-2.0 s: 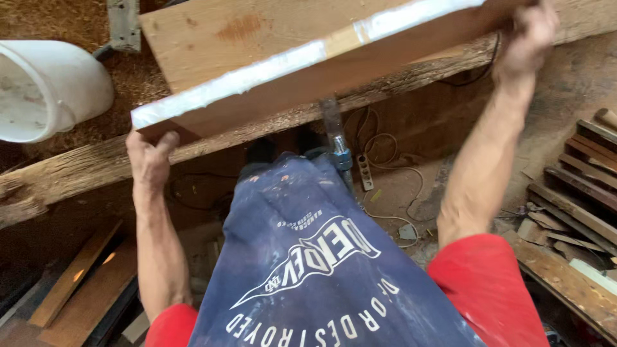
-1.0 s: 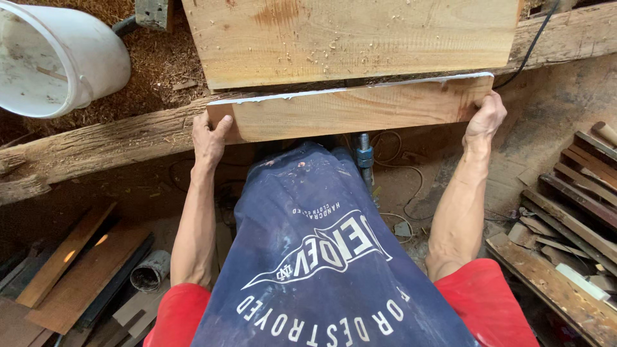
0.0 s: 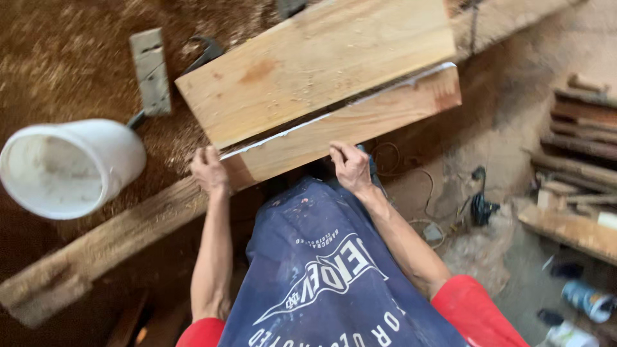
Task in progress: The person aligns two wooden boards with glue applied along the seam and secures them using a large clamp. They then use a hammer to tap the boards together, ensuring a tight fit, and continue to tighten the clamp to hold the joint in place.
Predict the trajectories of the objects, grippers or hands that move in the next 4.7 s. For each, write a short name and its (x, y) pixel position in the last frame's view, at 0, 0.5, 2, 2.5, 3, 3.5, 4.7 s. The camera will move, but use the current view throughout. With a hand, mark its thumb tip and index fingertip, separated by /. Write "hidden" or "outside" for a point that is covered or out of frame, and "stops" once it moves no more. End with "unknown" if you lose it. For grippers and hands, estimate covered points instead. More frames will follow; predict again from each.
narrow wooden board with glued edge: (342, 127) (355, 116) (346, 108) (343, 106) (348, 100) (335, 106) (347, 97)
wide wooden board: (318, 63) (334, 56) (314, 36) (316, 43) (322, 49) (291, 68) (291, 68)
small scrap wood block: (151, 72) (151, 72) (151, 72) (151, 72) (151, 72) (151, 72) (391, 117)
left hand: (211, 145)/(200, 148) (212, 106)/(213, 121) (207, 114)/(209, 136) (206, 117)/(207, 125) (223, 141)/(220, 140) (221, 148)/(221, 143) (231, 133)/(226, 129)
right hand: (335, 145)/(336, 141) (400, 111)/(403, 105) (392, 95)/(388, 94) (388, 93)/(386, 92) (389, 92)/(389, 89) (208, 77)/(207, 63) (380, 117)/(380, 110)

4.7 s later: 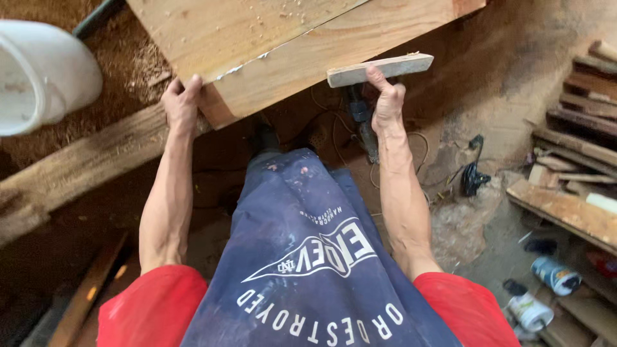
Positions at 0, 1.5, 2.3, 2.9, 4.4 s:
narrow wooden board with glued edge: (337, 46) (355, 49) (355, 49) (344, 48) (314, 43)
large bar clamp with blue screw head and crank handle: (360, 110) (372, 115) (363, 114) (360, 116) (344, 115)
left hand: (198, 78)/(194, 74) (353, 95)/(356, 70) (341, 97)/(325, 70) (183, 63)/(188, 80) (323, 184)/(321, 194)
right hand: (369, 70)/(372, 64) (365, 197)/(354, 180) (336, 180)/(331, 167) (378, 165)/(372, 168) (339, 152)/(339, 150)

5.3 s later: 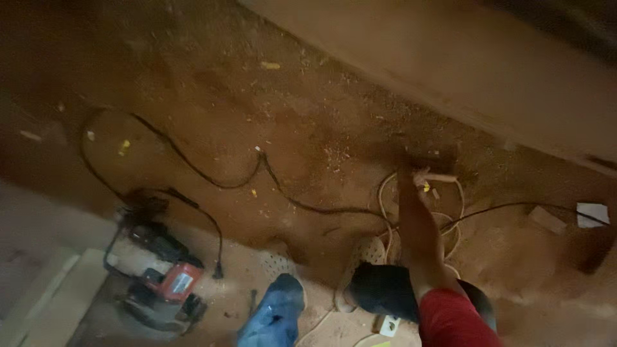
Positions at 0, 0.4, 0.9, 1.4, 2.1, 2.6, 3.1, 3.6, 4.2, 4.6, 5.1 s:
narrow wooden board with glued edge: outside outside outside outside outside outside outside outside (608, 134) (599, 137) (548, 133)
small scrap wood block: (436, 177) (290, 234) outside outside outside outside outside outside stops
large bar clamp with blue screw head and crank handle: outside outside outside outside (486, 261) outside (560, 287) (589, 297) (589, 297) (589, 297) (546, 278)
left hand: (216, 293)/(225, 294) (246, 279)/(228, 262) outside outside outside/(589, 210) outside/(578, 216) outside/(580, 209) outside outside outside outside
right hand: (375, 157)/(379, 149) (322, 265)/(327, 240) unknown

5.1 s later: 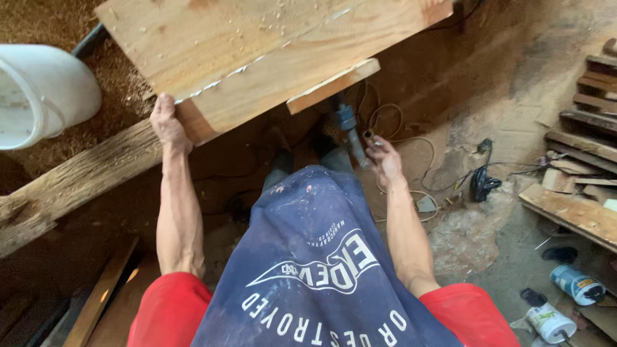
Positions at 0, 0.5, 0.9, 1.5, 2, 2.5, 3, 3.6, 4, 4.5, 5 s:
narrow wooden board with glued edge: (313, 60) (311, 67) (311, 62) (312, 50) (315, 52) (314, 49) (315, 47) (321, 45) (316, 62) stops
small scrap wood block: (334, 86) (334, 86) (334, 86) (334, 86) (334, 86) (334, 86) (334, 86) (334, 86) (341, 91) (346, 88) (346, 87)
large bar clamp with blue screw head and crank handle: (345, 118) (348, 120) (346, 125) (345, 127) (344, 130) (346, 122) (337, 123) (337, 125) (347, 132) (354, 129) (353, 125)
left hand: (165, 94)/(175, 103) (175, 101)/(180, 93) (173, 96)/(179, 92) (172, 100)/(175, 93) (171, 98)/(176, 97) (171, 97)/(178, 98) (162, 97)/(166, 86) (167, 100)/(170, 92) (324, 134)/(316, 92) (334, 105)/(332, 84) (335, 106)/(334, 83)
right hand: (376, 150)/(377, 134) (331, 167)/(335, 160) (331, 188)/(347, 175) (328, 195)/(331, 187) (404, 167)/(400, 156) (420, 142)/(402, 138) (427, 142)/(448, 138) (404, 130)/(430, 127) (410, 136)/(432, 134) (397, 131)/(408, 130) (381, 136)/(392, 131)

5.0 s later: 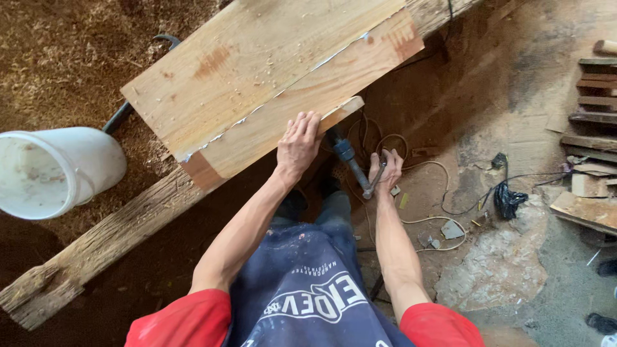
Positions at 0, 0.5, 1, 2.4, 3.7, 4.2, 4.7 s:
left hand: (321, 134)/(317, 114) (175, 153)/(182, 157) (177, 159)/(184, 159) (317, 133)/(326, 109) (313, 134)/(319, 106) (317, 132)/(326, 105) (321, 129)/(332, 105)
right hand: (375, 156)/(386, 150) (370, 152)/(378, 152) (362, 159)/(361, 163) (313, 194)/(331, 195) (335, 221)/(342, 218) (359, 211)/(361, 216) (339, 222)/(343, 216)

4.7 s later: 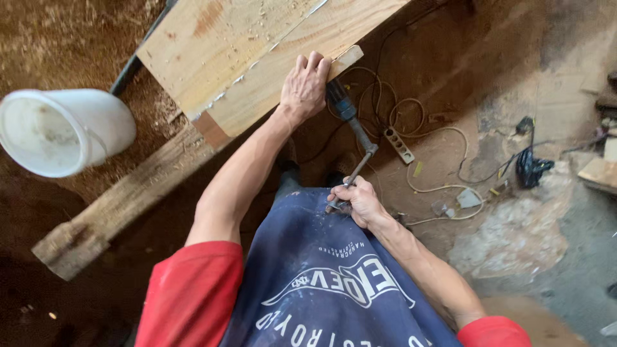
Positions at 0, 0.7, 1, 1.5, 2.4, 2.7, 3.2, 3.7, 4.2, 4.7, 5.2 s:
small scrap wood block: (334, 67) (333, 64) (332, 66) (331, 70) (339, 68) (339, 68) (332, 73) (327, 68) (328, 66) (335, 83) (333, 80)
right hand: (338, 187)/(343, 182) (331, 153)/(342, 151) (344, 146)/(348, 141) (362, 126)/(360, 129) (315, 198)/(312, 195) (352, 186)/(352, 186) (467, 109)/(446, 119) (451, 97)/(469, 102) (410, 98)/(422, 106) (415, 102)/(414, 104) (386, 122)/(381, 126)

